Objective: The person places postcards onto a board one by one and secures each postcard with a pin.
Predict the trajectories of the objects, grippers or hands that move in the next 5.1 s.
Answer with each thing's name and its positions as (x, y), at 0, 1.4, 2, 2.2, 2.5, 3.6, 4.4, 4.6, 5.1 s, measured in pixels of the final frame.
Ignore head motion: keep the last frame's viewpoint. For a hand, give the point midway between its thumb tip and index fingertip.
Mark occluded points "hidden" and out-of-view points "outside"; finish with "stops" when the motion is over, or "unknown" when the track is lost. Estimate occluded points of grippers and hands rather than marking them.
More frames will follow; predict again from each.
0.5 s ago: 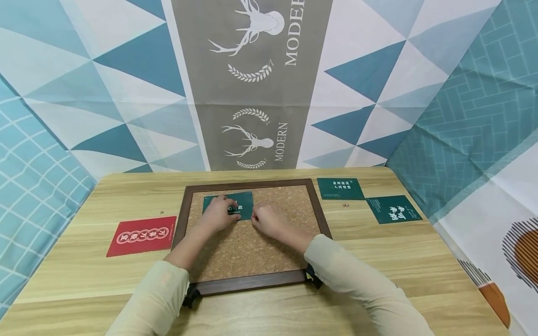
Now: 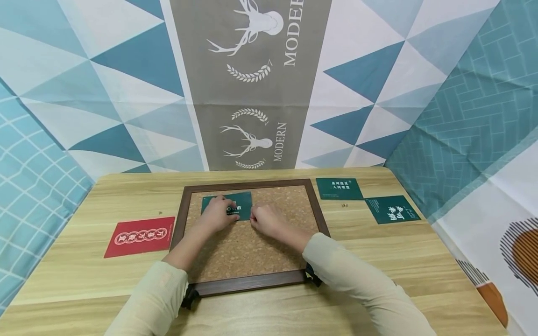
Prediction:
right hand: (248, 221) (248, 224) (248, 219) (247, 220) (246, 221) (253, 213) (283, 197) (299, 193) (329, 188)

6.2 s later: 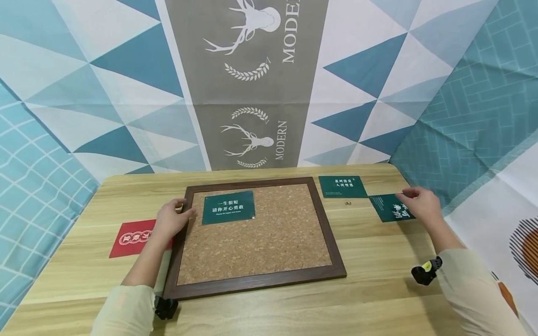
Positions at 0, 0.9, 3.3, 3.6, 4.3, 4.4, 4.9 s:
green postcard with large white calligraphy: (395, 207) (397, 206) hidden (395, 193) (385, 191) (384, 191) (373, 189)
right hand: (399, 193) (415, 210) unknown

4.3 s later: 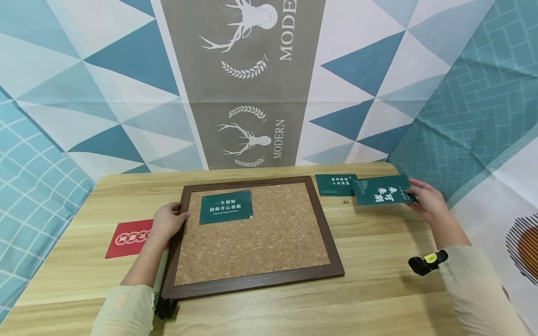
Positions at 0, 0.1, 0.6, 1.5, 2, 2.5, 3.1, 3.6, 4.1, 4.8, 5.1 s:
green postcard with large white calligraphy: (383, 189) (382, 190) (371, 188) (357, 187) (345, 189) (333, 194) (324, 194) (312, 195) (306, 193) (296, 194) (292, 195)
right hand: (402, 184) (401, 184) (390, 181) (375, 181) (362, 183) (350, 185) (342, 186) (331, 185) (324, 185) (314, 185) (309, 186)

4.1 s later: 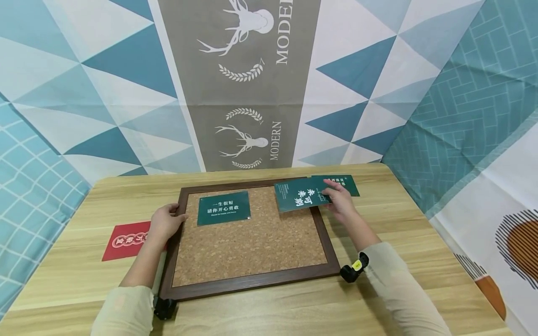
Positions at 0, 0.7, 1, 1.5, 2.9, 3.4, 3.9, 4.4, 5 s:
green postcard with large white calligraphy: (303, 194) (293, 195) (289, 196) (282, 200) (277, 201) stops
right hand: (320, 186) (310, 186) (306, 187) (298, 190) (292, 193) stops

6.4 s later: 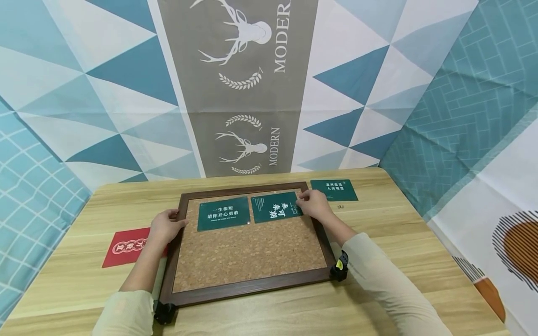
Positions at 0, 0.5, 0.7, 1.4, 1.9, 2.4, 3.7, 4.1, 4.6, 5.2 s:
right hand: (294, 200) (302, 198) (306, 198) (319, 200) (331, 201) (340, 203) (340, 207) (341, 208) (341, 204) (334, 201)

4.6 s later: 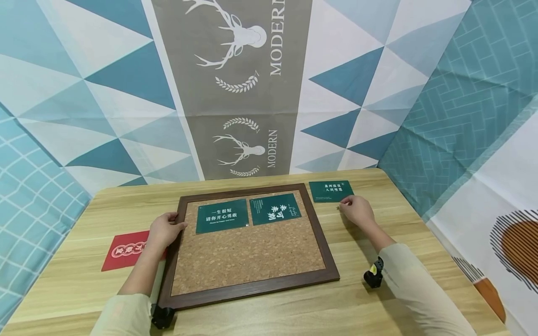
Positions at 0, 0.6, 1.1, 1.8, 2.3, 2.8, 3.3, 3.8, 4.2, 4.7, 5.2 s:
small metal pin: (340, 204) (334, 202) (327, 201) (319, 201) (315, 202) (312, 203) (308, 205) (304, 207) (303, 208) (301, 210) (300, 213)
left hand: (172, 220) (177, 213) (188, 208) (205, 206) (217, 207) (229, 207) (238, 207) (247, 207) (253, 210) (260, 212) (264, 215)
right hand: (339, 205) (332, 202) (324, 203) (316, 202) (312, 203) (309, 204) (305, 206) (301, 208) (300, 210) (297, 212) (295, 214)

